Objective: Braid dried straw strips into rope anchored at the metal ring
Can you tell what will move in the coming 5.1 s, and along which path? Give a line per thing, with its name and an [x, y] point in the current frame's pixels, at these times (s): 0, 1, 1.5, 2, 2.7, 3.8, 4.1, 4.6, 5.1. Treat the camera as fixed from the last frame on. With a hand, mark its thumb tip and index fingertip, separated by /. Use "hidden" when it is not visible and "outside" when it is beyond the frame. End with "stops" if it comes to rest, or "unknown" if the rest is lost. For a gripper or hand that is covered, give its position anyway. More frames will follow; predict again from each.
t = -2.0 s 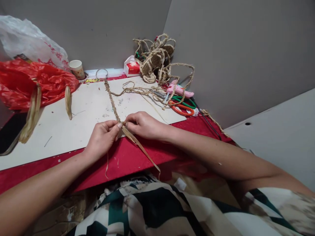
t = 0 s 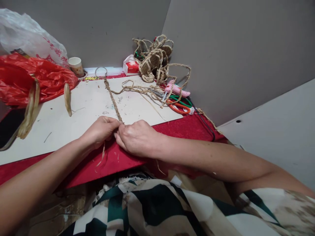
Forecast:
left hand: [123, 126]/[119, 133] [124, 120]/[123, 127] [123, 129]/[124, 139] [122, 130]/[123, 133] [124, 125]/[121, 133] [127, 126]/[125, 132] [127, 123]/[124, 129] [127, 125]/[129, 132] [121, 132]/[116, 136]
right hand: [115, 135]/[123, 134] [121, 121]/[128, 126] [121, 126]/[128, 131] [120, 128]/[126, 130] [123, 129]/[127, 134] [124, 155]/[127, 158] [130, 116]/[131, 120] [119, 124]/[130, 130] [120, 127]/[130, 132]

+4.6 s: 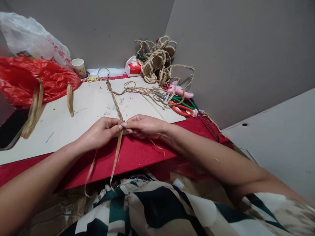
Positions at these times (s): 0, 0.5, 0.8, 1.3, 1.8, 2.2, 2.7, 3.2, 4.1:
thin straw strip: [155, 108] [155, 108] [155, 108] [155, 108] [155, 108] [154, 112] [153, 117] [151, 123] [133, 134]
left hand: [127, 127]/[130, 133] [122, 134]/[117, 137] [127, 150]/[125, 149] [126, 127]/[125, 133] [128, 127]/[126, 136] [126, 126]/[127, 133] [126, 126]/[126, 134] [127, 125]/[127, 133] [128, 125]/[127, 136]
right hand: [120, 125]/[131, 132] [121, 128]/[131, 134] [120, 131]/[120, 135] [125, 128]/[126, 132] [127, 131]/[128, 140] [145, 93]/[146, 96] [145, 95]/[144, 96] [138, 121]/[142, 122] [135, 134]/[138, 137]

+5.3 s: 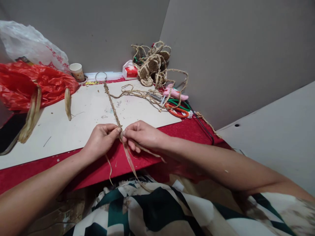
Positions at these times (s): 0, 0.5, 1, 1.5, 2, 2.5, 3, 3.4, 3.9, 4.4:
left hand: [123, 129]/[123, 139] [122, 130]/[119, 139] [122, 128]/[117, 136] [123, 129]/[118, 129] [121, 132]/[123, 134] [122, 142]/[120, 139] [122, 129]/[124, 131] [128, 132]/[126, 139] stops
right hand: [123, 133]/[124, 141] [119, 134]/[121, 137] [124, 131]/[128, 136] [116, 128]/[120, 139] [121, 129]/[125, 138] [119, 131]/[130, 138] [121, 131]/[123, 135] [125, 134]/[127, 140] [127, 134]/[125, 142] [132, 132]/[133, 140]

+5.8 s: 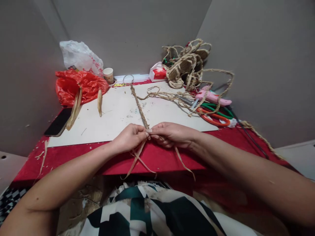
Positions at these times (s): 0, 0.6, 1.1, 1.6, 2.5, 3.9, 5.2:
braided straw rope: [143, 117] [143, 117] [144, 117] [137, 114] stops
wide dried straw husk: [100, 102] [100, 102] [100, 102] [98, 96] [99, 132] [129, 153] [84, 123]
left hand: [150, 134]/[150, 141] [147, 141]/[143, 144] [150, 167]/[140, 175] [103, 97]/[97, 98] [108, 124]/[109, 119] [140, 136]/[141, 133] [146, 132]/[137, 134]
right hand: [145, 133]/[157, 139] [144, 132]/[158, 139] [147, 134]/[148, 139] [137, 131]/[139, 138] [137, 132]/[139, 139] [138, 133]/[145, 140] [135, 135]/[140, 144]

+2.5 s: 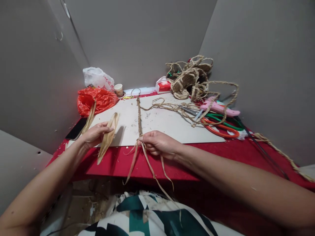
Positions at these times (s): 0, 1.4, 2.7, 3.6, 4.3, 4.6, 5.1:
wide dried straw husk: [108, 138] [131, 158] [96, 129] stops
long straw strip: hidden hidden [137, 164] [134, 173] [141, 171] [144, 173] [154, 174]
left hand: [114, 131]/[116, 127] [140, 143]/[141, 140] [145, 139]/[138, 140] [141, 146]/[138, 148] [135, 139]/[135, 138] [141, 141]/[143, 138] [139, 138]/[138, 143]

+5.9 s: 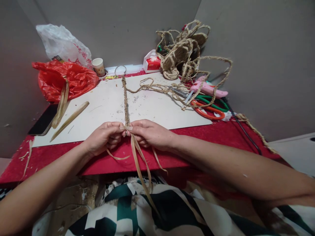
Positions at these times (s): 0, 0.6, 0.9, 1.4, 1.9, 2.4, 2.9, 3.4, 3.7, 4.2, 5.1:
braided straw rope: [127, 113] [127, 115] [128, 116] [133, 114] [133, 115] [132, 116] stops
long straw strip: [139, 171] [143, 168] [145, 170] [148, 180] [148, 182] [147, 175] [147, 176] [145, 170] [181, 157] [149, 167] [159, 169]
left hand: [126, 129]/[123, 135] [128, 128]/[124, 137] [131, 132]/[127, 139] [140, 131]/[139, 140] [141, 132]/[134, 140] [139, 132]/[138, 138] [140, 133]/[132, 139] [137, 128]/[135, 134] [136, 129]/[134, 137] [131, 137]/[132, 145] [134, 132]/[135, 134]
right hand: [123, 128]/[130, 135] [128, 134]/[128, 142] [133, 132]/[132, 141] [138, 131]/[139, 139] [138, 143]/[139, 144] [144, 130]/[144, 136] [138, 137]/[138, 141] [142, 122]/[140, 118] [128, 129]/[136, 137] [131, 133]/[131, 141] [131, 135]/[135, 139]

